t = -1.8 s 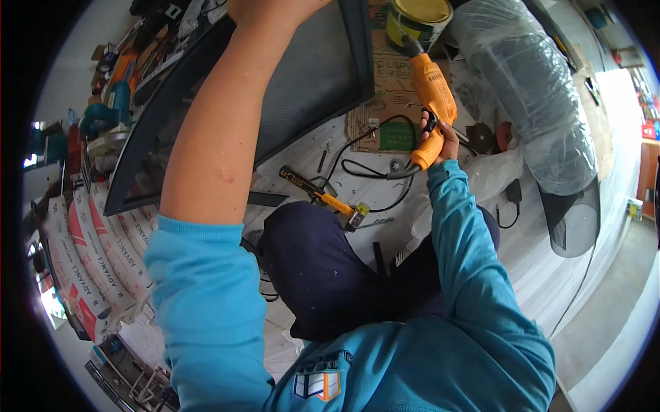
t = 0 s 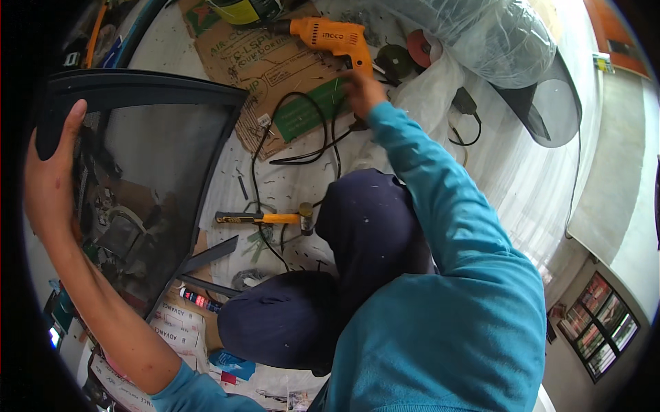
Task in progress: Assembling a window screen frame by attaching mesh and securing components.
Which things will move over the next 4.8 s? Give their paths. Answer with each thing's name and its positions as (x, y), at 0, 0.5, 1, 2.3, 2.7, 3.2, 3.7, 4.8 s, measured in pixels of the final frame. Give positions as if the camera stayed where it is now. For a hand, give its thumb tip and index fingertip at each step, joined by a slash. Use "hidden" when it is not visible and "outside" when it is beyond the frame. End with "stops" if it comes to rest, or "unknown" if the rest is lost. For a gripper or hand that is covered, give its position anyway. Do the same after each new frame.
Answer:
black-framed mesh window screen: (144, 185) (149, 182) (154, 178) (131, 270) (132, 278) (138, 295) (134, 315) (141, 290)
black hand riveter with yellow grips: hidden (410, 195) (395, 174) (435, 195) (93, 304) (89, 151) (90, 164) (107, 137)
right hand: (360, 87)/(358, 76) (479, 123)/(475, 107) (401, 180)/(401, 175) (440, 230)/(431, 200) (141, 398)/(76, 324) (94, 289)/(60, 246) unknown

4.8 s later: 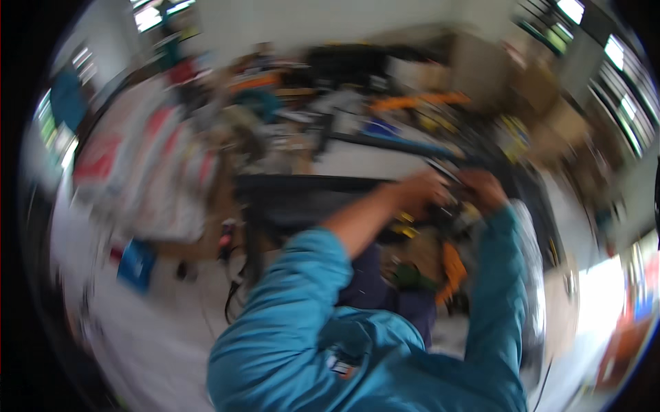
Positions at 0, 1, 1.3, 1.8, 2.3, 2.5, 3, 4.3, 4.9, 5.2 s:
black-framed mesh window screen: (330, 206) (334, 200) (378, 212) (393, 213) (394, 213) (395, 213) (396, 213) (395, 212) (389, 200) (373, 195)
black hand riveter with yellow grips: (431, 201) (435, 228) (433, 221) (427, 228) (424, 221) stops
left hand: (427, 215)/(440, 208) (431, 218)/(432, 200) (423, 221)/(427, 205) (440, 194)/(426, 172) (442, 193)/(422, 174) (442, 195)/(424, 178) (442, 197)/(425, 181) stops
right hand: (464, 187)/(460, 173) (425, 231)/(428, 225) (436, 227)/(441, 214) (434, 232)/(441, 224) (421, 221)/(436, 218) (421, 223)/(436, 220) (418, 222)/(439, 223) (413, 209)/(418, 211) (428, 222)/(421, 215) (417, 208)/(422, 207)

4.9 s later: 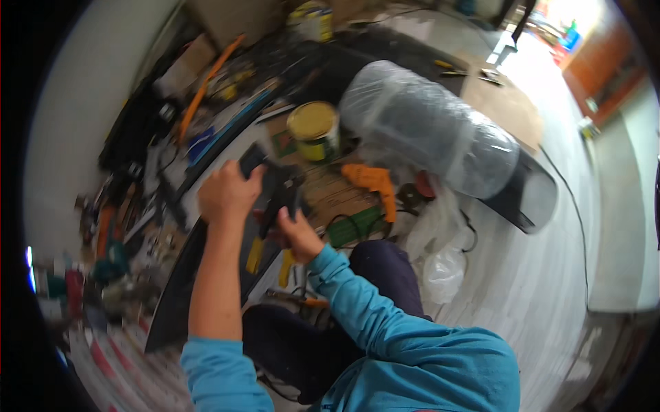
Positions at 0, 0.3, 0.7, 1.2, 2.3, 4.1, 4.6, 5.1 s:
black-framed mesh window screen: (222, 245) (210, 255) (211, 250) (225, 249) (233, 243) (219, 280) (225, 242) (218, 234)
black hand riveter with yellow grips: (276, 214) (276, 210) (281, 204) (275, 213) (377, 196) hidden hidden hidden
left hand: (257, 170)/(232, 179) (261, 166)/(238, 172) (262, 159)/(238, 165) (257, 168)/(233, 173) (253, 161)/(228, 167) (149, 346)/(146, 339) (128, 338)/(134, 338) (118, 314)/(112, 321)
right hand: (280, 207)/(273, 203) (255, 212)/(263, 197) (276, 201)/(289, 192) (272, 207)/(266, 206) (384, 205)/(380, 193) (272, 145)/(280, 132) (277, 114)/(285, 122) (373, 220)/(377, 219)

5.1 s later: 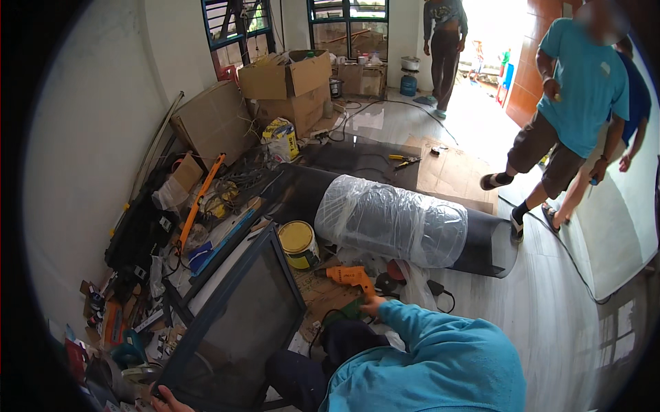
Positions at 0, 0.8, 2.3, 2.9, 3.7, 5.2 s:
black-framed mesh window screen: (237, 330) (222, 272) (271, 276) (271, 249) (281, 272) (276, 287)
orange electric drill: (349, 277) (349, 277) (349, 277) (348, 271) (379, 291) (431, 253)
left hand: (159, 384)/(149, 391) (173, 300)/(176, 312) (275, 294)/(270, 281) (264, 327)/(255, 317) (274, 310)/(267, 302) (266, 312)/(260, 304)
right hand: (357, 307)/(361, 306) (407, 325)/(409, 320) (400, 307)/(401, 306) (359, 306)/(370, 289) (387, 318)/(393, 307) (436, 280)/(405, 280)

